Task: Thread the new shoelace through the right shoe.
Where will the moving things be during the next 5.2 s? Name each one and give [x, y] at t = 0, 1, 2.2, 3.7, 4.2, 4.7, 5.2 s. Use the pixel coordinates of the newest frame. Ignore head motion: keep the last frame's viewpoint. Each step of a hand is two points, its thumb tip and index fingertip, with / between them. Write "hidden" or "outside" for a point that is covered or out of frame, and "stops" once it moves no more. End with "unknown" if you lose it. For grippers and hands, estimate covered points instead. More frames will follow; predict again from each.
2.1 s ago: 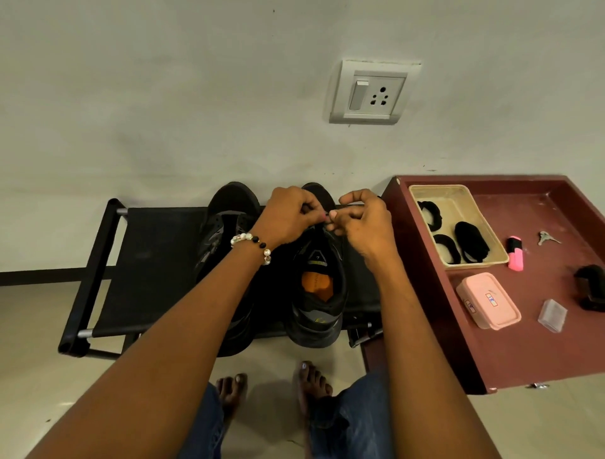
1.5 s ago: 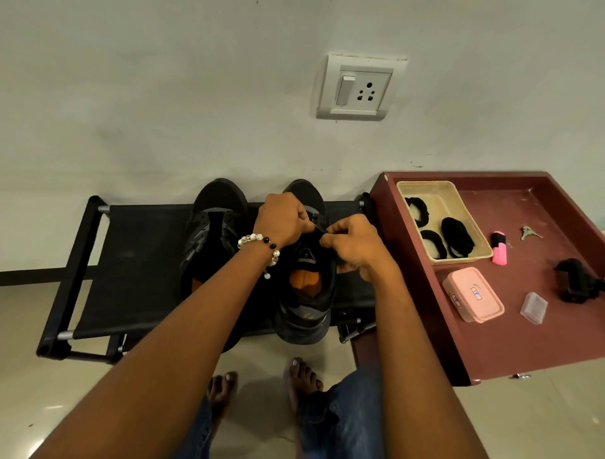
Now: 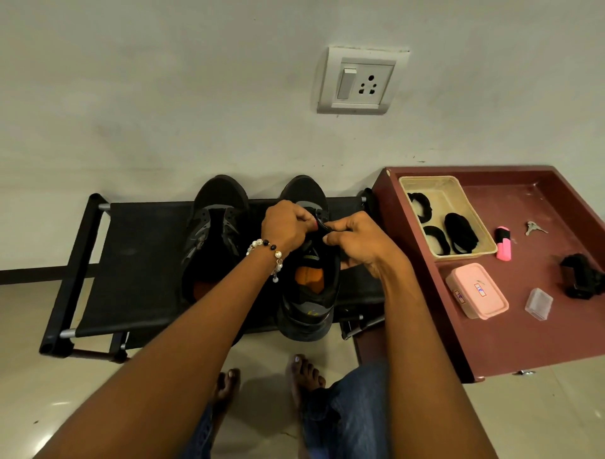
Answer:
black shoelace: [321, 225] [342, 209] [325, 222] [319, 220] [345, 220] [305, 222] [302, 222]
left hand: [314, 223]/[315, 227] [320, 226]/[304, 216] [314, 253]/[292, 250] [308, 250]/[292, 253] [321, 243]/[303, 225] [304, 230]/[300, 223] [305, 233]/[301, 224]
right hand: [326, 240]/[316, 241] [376, 202]/[364, 199] [330, 222]/[328, 222] [333, 222]/[335, 232] [337, 202]/[334, 204] [312, 220]/[312, 218] [310, 224]/[306, 226]

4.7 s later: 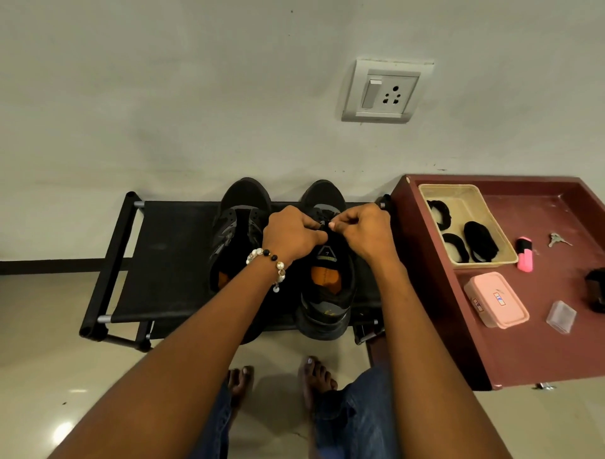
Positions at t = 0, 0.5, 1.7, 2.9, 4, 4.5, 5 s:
black shoelace: [326, 224] [323, 224] [315, 220] [310, 215] [323, 222] [319, 220] [321, 217]
left hand: [325, 232]/[321, 225] [326, 235]/[322, 226] [297, 208]/[302, 222] [296, 171]/[297, 172] [313, 220]/[305, 228] [307, 216]/[300, 214] [307, 207]/[308, 220]
right hand: [333, 222]/[333, 221] [330, 226]/[327, 229] [324, 255]/[344, 236] [339, 259]/[339, 258] [340, 253]/[339, 253] stops

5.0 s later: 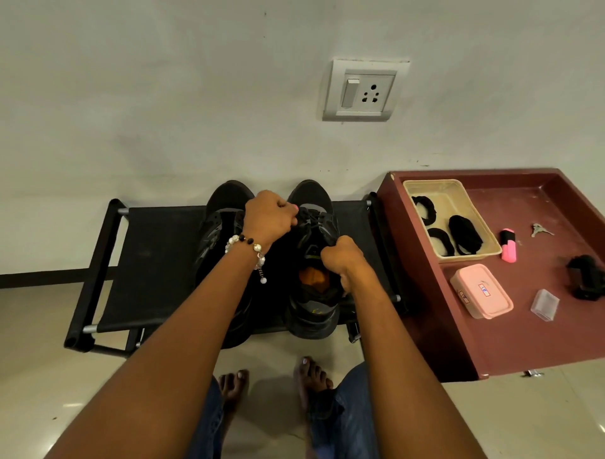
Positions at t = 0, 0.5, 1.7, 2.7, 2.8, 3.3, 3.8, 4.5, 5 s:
black shoelace: [306, 217] [294, 187] [308, 210] [325, 229] [325, 229] [326, 228] [324, 228] [358, 222] [336, 226]
left hand: [292, 207]/[293, 220] [273, 160]/[290, 150] [281, 195]/[270, 177] [314, 223]/[314, 232] [315, 224]/[314, 234] [319, 227]/[320, 236] [321, 234]/[319, 232] [322, 261]/[294, 252] [322, 261]/[298, 259]
right hand: [323, 253]/[324, 253] [276, 230]/[281, 224] [338, 217]/[332, 213] [329, 238]/[330, 242] [329, 238]/[330, 243] [329, 238]/[322, 236] [326, 231]/[318, 234] [412, 210]/[399, 203] [359, 226]/[361, 237]

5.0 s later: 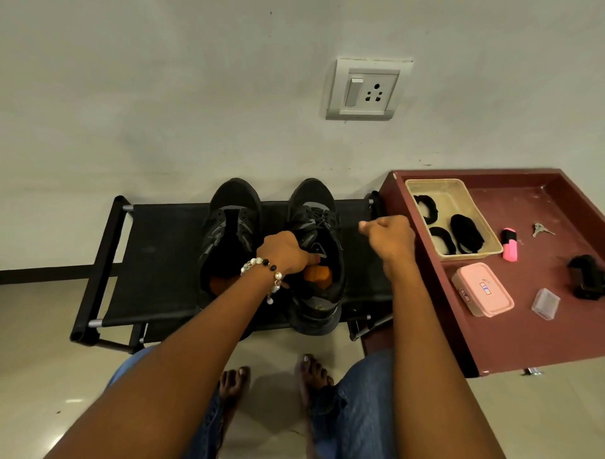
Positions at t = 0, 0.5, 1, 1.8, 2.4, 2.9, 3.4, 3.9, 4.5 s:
black shoelace: [338, 224] [327, 226] [324, 225] [332, 228] [329, 228] [324, 225] [358, 241] [316, 222] [308, 228]
left hand: [325, 258]/[300, 256] [318, 259]/[300, 261] [322, 252]/[300, 258] [311, 247]/[296, 256] [308, 246]/[297, 255] [305, 248]/[295, 254] [327, 248]/[297, 249] [323, 242]/[308, 229] [310, 239]/[306, 229]
right hand: [361, 224]/[363, 235] [339, 226]/[345, 238] [337, 230]/[337, 238] [362, 234]/[365, 241] [346, 236]/[350, 247] [333, 231]/[334, 235] [361, 231]/[358, 216] [323, 219]/[321, 215] [314, 228]/[313, 239]

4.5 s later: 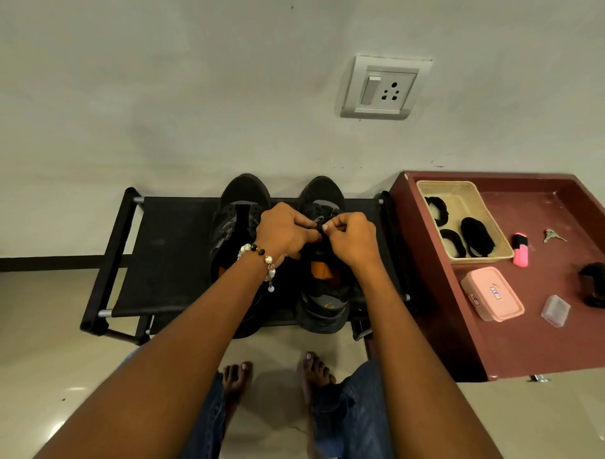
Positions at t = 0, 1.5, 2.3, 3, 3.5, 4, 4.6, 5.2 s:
black shoelace: [320, 226] [316, 218] [318, 217] [322, 224] [315, 219] [324, 222] [319, 218] [312, 185]
left hand: [320, 237]/[317, 227] [291, 202]/[301, 220] [304, 202]/[309, 217] [313, 225]/[305, 235] [291, 197]/[294, 218] [306, 216]/[314, 222] [304, 206]/[302, 220] [299, 157]/[313, 147]
right hand: [325, 226]/[324, 237] [328, 257]/[352, 249] [339, 264]/[348, 262] [336, 255]/[347, 253] [338, 254]/[344, 254] [337, 254]/[344, 253] [338, 255]/[344, 254] [291, 224]/[293, 225]

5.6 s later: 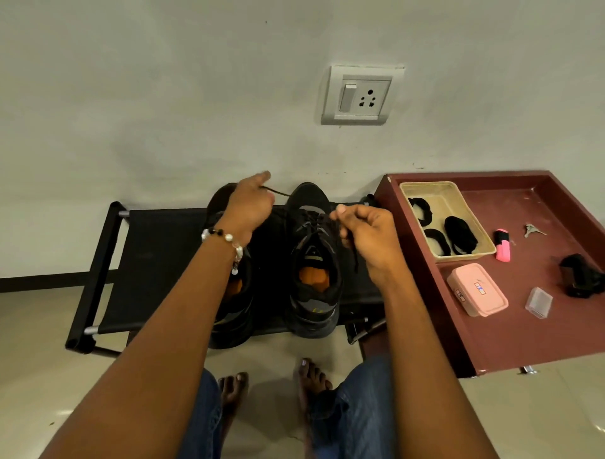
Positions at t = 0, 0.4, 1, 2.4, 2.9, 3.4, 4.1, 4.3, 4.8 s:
black shoelace: [312, 210] [321, 219] [322, 218] [326, 237] [326, 237] [327, 232] [324, 230] [332, 234] [324, 233]
left hand: [269, 198]/[270, 176] [319, 217]/[322, 214] [318, 222]/[324, 197] [317, 236]/[319, 244] [316, 236]/[316, 248] [327, 236]/[322, 234] [318, 262]/[291, 250] [320, 261]/[293, 251] [320, 261]/[288, 238]
right hand: [338, 207]/[329, 220] [323, 216]/[325, 233] [328, 217]/[330, 218] [328, 249]/[324, 243] [326, 250]/[323, 241] [333, 228]/[334, 244] [334, 237]/[338, 243] [362, 241]/[373, 248] [337, 243]/[340, 249]

